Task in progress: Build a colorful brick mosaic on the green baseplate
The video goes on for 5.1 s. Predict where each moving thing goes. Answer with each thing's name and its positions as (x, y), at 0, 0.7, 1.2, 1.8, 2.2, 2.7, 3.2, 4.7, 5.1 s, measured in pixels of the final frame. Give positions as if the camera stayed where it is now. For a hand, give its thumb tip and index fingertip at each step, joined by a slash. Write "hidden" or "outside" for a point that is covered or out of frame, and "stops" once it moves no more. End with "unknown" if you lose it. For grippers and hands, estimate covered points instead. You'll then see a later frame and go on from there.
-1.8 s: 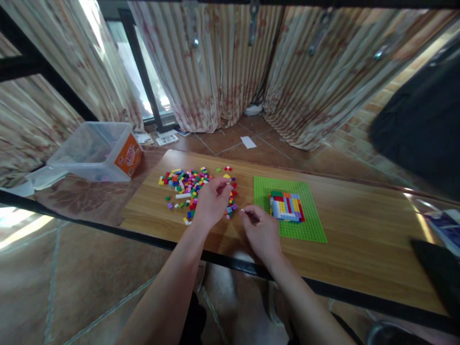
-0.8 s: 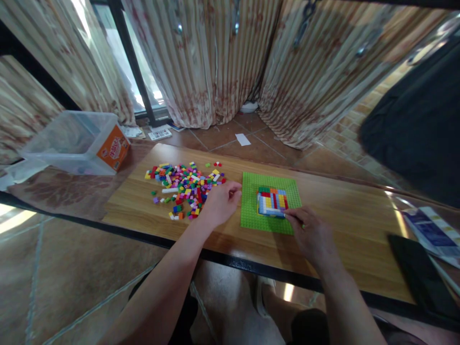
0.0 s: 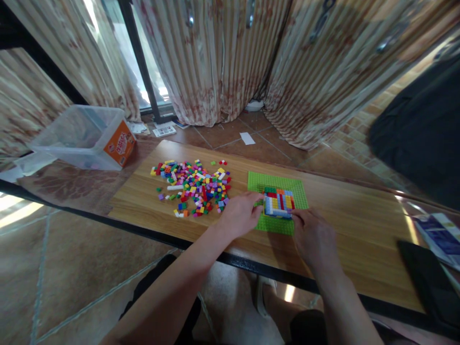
left hand: (260, 206)/(265, 202) (270, 223)/(281, 213) (271, 225)/(284, 214) (269, 224)/(282, 215) (269, 223)/(281, 215) (269, 223)/(282, 214) (269, 223)/(281, 214) (209, 205)/(217, 204) (203, 198)/(213, 197)
right hand: (295, 214)/(288, 214) (295, 215)/(289, 213) (295, 213)/(293, 213) (294, 210)/(296, 209) (292, 209)/(299, 208) (291, 211)/(295, 207) (290, 209)/(293, 207) (298, 203)/(299, 201) (298, 203)/(298, 202)

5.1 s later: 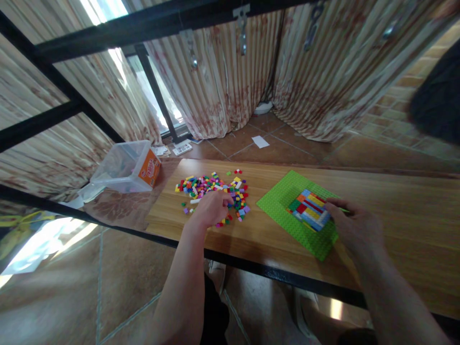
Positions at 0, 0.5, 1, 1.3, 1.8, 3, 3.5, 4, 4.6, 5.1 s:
left hand: (224, 208)/(233, 206) (244, 209)/(248, 211) (230, 212)/(239, 212) (209, 198)/(216, 194) (214, 197)/(220, 196) (237, 196)/(240, 193) (294, 212)/(302, 213) (299, 209)/(305, 211) stops

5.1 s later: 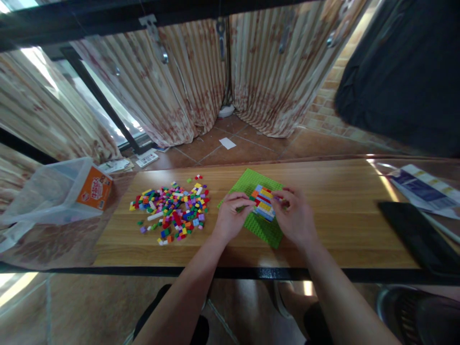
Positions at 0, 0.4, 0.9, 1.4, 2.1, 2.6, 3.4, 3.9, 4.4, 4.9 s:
left hand: (254, 207)/(257, 206) (253, 206)/(257, 205) (244, 209)/(253, 203) (250, 207)/(252, 204) (250, 207)/(252, 204) (245, 214)/(247, 198) (250, 215)/(241, 195) (246, 214)/(239, 195) (149, 205)/(155, 200) (154, 206)/(155, 207)
right hand: (273, 198)/(270, 196) (256, 209)/(255, 207) (257, 209)/(255, 211) (258, 209)/(255, 210) (257, 210)/(252, 214) (280, 194)/(275, 199) (266, 201)/(264, 197) (263, 202)/(270, 196) (261, 202)/(270, 196) unknown

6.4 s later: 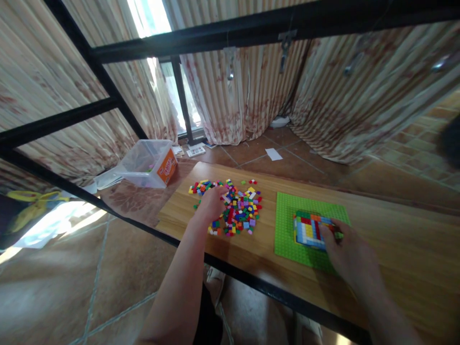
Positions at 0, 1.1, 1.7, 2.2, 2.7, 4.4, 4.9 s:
small white brick: hidden (297, 213) (296, 217) (273, 212) (215, 183) hidden (287, 185)
small red brick: hidden (302, 221) (298, 227) (276, 222) hidden hidden hidden
left hand: (220, 202)/(229, 192) (306, 221)/(299, 220) (306, 225)/(298, 226) (286, 217)/(280, 219) (218, 186)/(219, 180) unknown
right hand: (322, 225)/(328, 222) (309, 219)/(301, 215) (299, 218)/(295, 221) (277, 212)/(275, 211) (229, 201)/(229, 202) outside outside

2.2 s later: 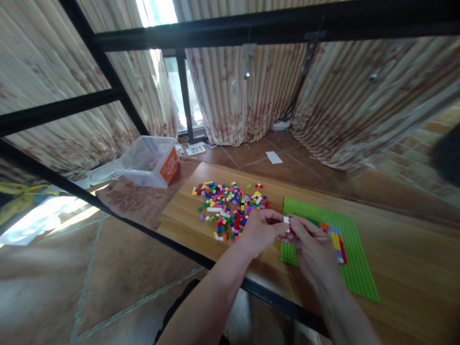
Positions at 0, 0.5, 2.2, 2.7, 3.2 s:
small white brick: (286, 219) (225, 187) hidden (300, 192) (293, 192)
left hand: (302, 226)/(294, 228) (229, 190)/(229, 183) unknown
right hand: (290, 220)/(287, 219) (236, 205)/(235, 205) outside outside outside

